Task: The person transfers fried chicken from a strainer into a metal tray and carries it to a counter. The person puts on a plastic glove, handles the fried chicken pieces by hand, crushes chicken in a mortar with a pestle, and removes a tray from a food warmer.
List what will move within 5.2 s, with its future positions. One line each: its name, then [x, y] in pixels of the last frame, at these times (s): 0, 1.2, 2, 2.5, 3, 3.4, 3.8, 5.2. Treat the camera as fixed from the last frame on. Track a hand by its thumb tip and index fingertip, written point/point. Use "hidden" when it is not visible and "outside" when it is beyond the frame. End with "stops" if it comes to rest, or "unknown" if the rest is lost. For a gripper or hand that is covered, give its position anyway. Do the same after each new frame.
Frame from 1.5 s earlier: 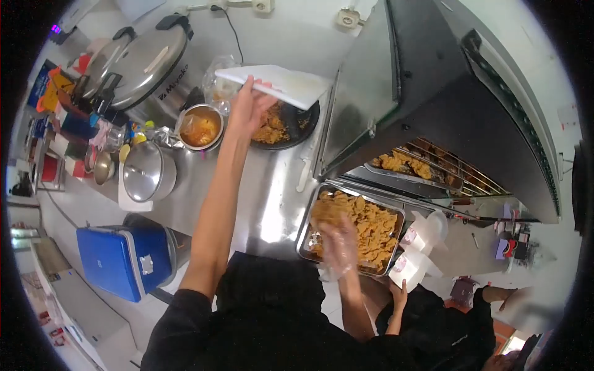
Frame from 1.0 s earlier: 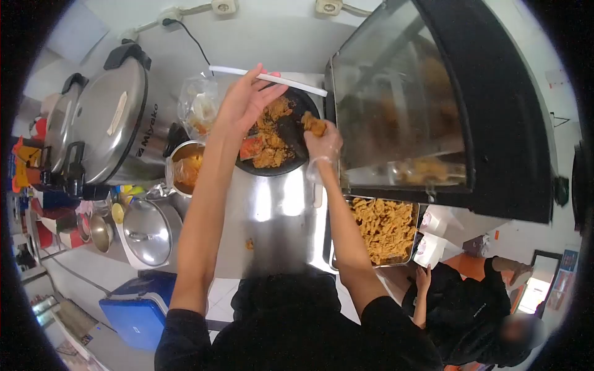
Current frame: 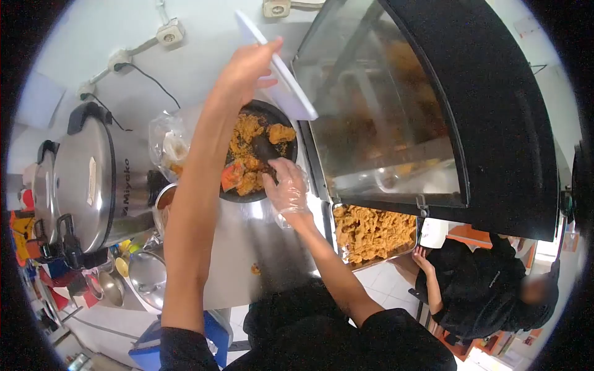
white plastic cutting board: [278, 70] [312, 75] [312, 89] stops
fried chicken piece: [281, 134] [281, 134] [273, 133] [267, 133] [238, 179] [241, 180] [241, 180] [245, 168]
crushed fried chicken portion: [249, 176] [247, 176] [244, 121] [247, 128] stops
black stone pestle: [265, 151] [265, 151] [265, 151] [265, 151] [265, 151] [256, 129] [252, 152] [279, 159]
left hand: [285, 37]/[276, 51] [328, 95]/[320, 93] [217, 244]/[223, 238] [226, 269]/[230, 266] [226, 276]/[229, 272] [225, 284]/[227, 281] [214, 283]/[218, 280] [222, 297]/[225, 292]
right hand: [269, 174]/[274, 160] [240, 183]/[246, 167] [246, 121]/[249, 105] [274, 138]/[268, 123] [249, 178]/[243, 156] [240, 137]/[259, 123] [234, 159]/[253, 147] [247, 176]/[248, 161]

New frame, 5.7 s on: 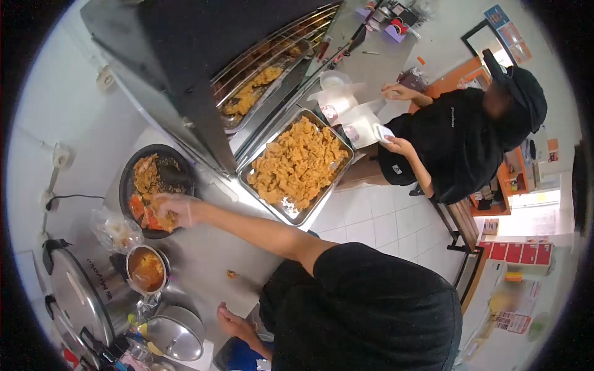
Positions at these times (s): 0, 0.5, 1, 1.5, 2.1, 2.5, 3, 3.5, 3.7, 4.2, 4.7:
fried chicken piece: [165, 215] [318, 171] [360, 124] [362, 129] stops
fried chicken piece: hidden hidden hidden hidden hidden [267, 76] [241, 186] [181, 199] [166, 203] stops
black stone pestle: [177, 179] [177, 179] [177, 179] [177, 179] [177, 179] [177, 179] [177, 179] [177, 179] [167, 176] [144, 185] [164, 199]
left hand: [222, 308]/[223, 303] [280, 294]/[286, 291] [291, 291]/[297, 288] [277, 296]/[282, 292] [295, 311]/[294, 311] [242, 341]/[232, 352] [274, 308]/[277, 302] [329, 312]/[326, 314] [328, 313]/[324, 313] [303, 321]/[298, 319] [313, 319]/[310, 317]
right hand: [162, 214]/[155, 198] [327, 169]/[315, 154] [360, 121]/[363, 118] [288, 71]/[285, 59] [239, 84]/[235, 71] [264, 80]/[267, 60] [241, 186]/[229, 177] [163, 206]/[147, 201] [173, 186]/[159, 173] [140, 204]/[140, 181] [149, 205]/[153, 181]

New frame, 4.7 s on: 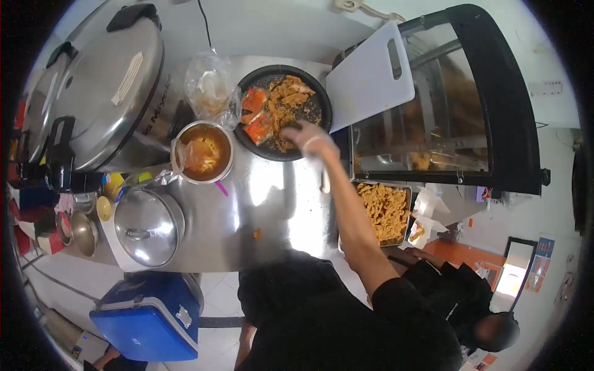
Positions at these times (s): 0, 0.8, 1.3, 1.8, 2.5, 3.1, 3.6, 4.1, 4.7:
fried chicken piece: [283, 137] [283, 137] [285, 120] [287, 139] [416, 233] [421, 223] [424, 216] stops
black stone pestle: [293, 131] [302, 111] [321, 123] stops
left hand: [256, 315]/[253, 312] [247, 297]/[245, 294] [239, 287]/[239, 285] [230, 267]/[230, 266] [255, 273]/[254, 272] [272, 300]/[270, 299] [338, 259]/[335, 254] [335, 262]/[345, 255] [319, 244]/[317, 238]
right hand: [292, 123]/[308, 112] [299, 118]/[316, 105] [287, 141]/[280, 118] [291, 137]/[293, 124] [435, 230]/[428, 221] [430, 205]/[434, 201] [412, 245]/[408, 237] [342, 286]/[338, 267] [328, 276]/[332, 266]

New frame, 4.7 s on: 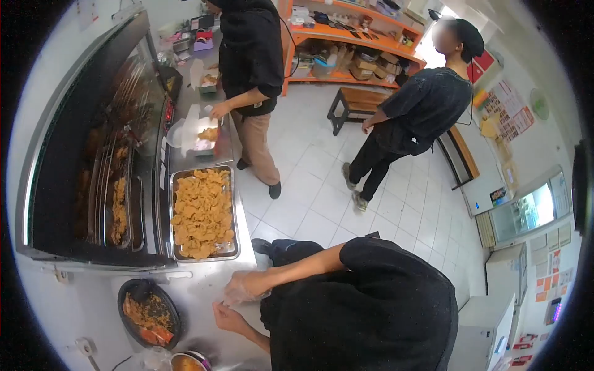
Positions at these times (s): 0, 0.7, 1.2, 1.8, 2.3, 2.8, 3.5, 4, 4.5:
sliding glass warmer door: [135, 93] [135, 93] [135, 93] [135, 93] [135, 93] [137, 112] [127, 156] [115, 184] [117, 183]
dark metal tray with fried scraps: hidden hidden hidden hidden hidden hidden [144, 91] [144, 91] [144, 113]
left hand: [217, 302]/[216, 298] [207, 325]/[204, 318] [250, 337]/[241, 340] [221, 328]/[214, 335] [223, 311]/[218, 315] [226, 271]/[222, 278] [234, 259]/[228, 265] [234, 263]/[228, 268] [239, 261]/[233, 267]
right hand: [237, 301]/[230, 294] [237, 292]/[232, 289] [189, 299]/[191, 298] [213, 295]/[202, 294] [203, 204]/[200, 203] [152, 91]/[152, 81] [148, 123]/[142, 111] [146, 134]/[138, 122] [149, 125]/[150, 128]

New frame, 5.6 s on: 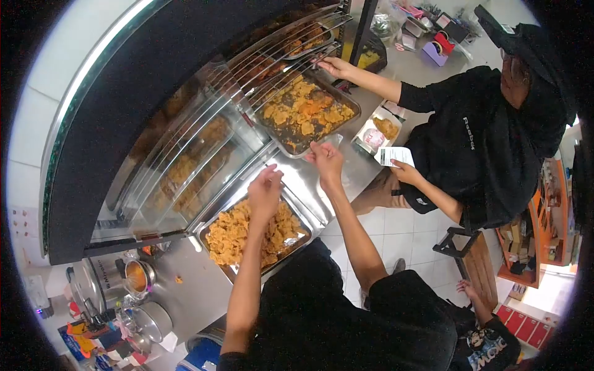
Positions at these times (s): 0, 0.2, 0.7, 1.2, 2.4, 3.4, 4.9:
dark metal tray with fried scraps: [306, 112] [312, 112] [312, 120] [311, 126] [309, 122] [305, 105] [305, 105]
left hand: [279, 170]/[276, 165] [284, 147]/[284, 151] [296, 159]/[290, 160] [285, 159]/[287, 167] [262, 154]/[274, 163] [197, 215]/[195, 215] [220, 268]/[215, 266]
right hand: [313, 140]/[316, 146] [314, 145]/[318, 152] [368, 124]/[371, 131] [366, 111]/[368, 116] [358, 122]/[362, 117] [342, 132]/[339, 129] [197, 254]/[193, 258]

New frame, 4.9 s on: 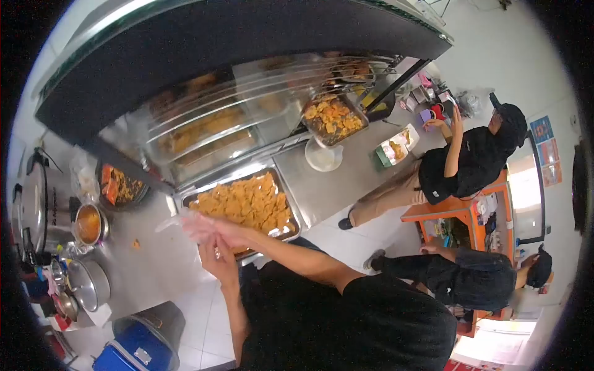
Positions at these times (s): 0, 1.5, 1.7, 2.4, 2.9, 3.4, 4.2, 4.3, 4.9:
orange breaded patty: [342, 113] [358, 105] [378, 83] [369, 77] stops
round brown patty: [347, 106] [347, 106] [347, 106] [347, 106] [333, 108] [338, 107] [330, 148] [309, 175] [279, 228]
left hand: [220, 235]/[214, 231] [296, 241]/[295, 241] [289, 243]/[288, 244] [287, 257]/[285, 257] [291, 262]/[288, 262] [298, 263]/[295, 263] [264, 262]/[261, 261] [260, 265]/[257, 263] [255, 265]/[252, 262]
right hand: [197, 212]/[184, 218] [360, 111]/[355, 99] [373, 85]/[376, 79] [367, 89]/[367, 84] [333, 111]/[334, 103] [334, 110]/[338, 102] [340, 139]/[338, 131] [319, 165]/[317, 155] [284, 238]/[279, 234]

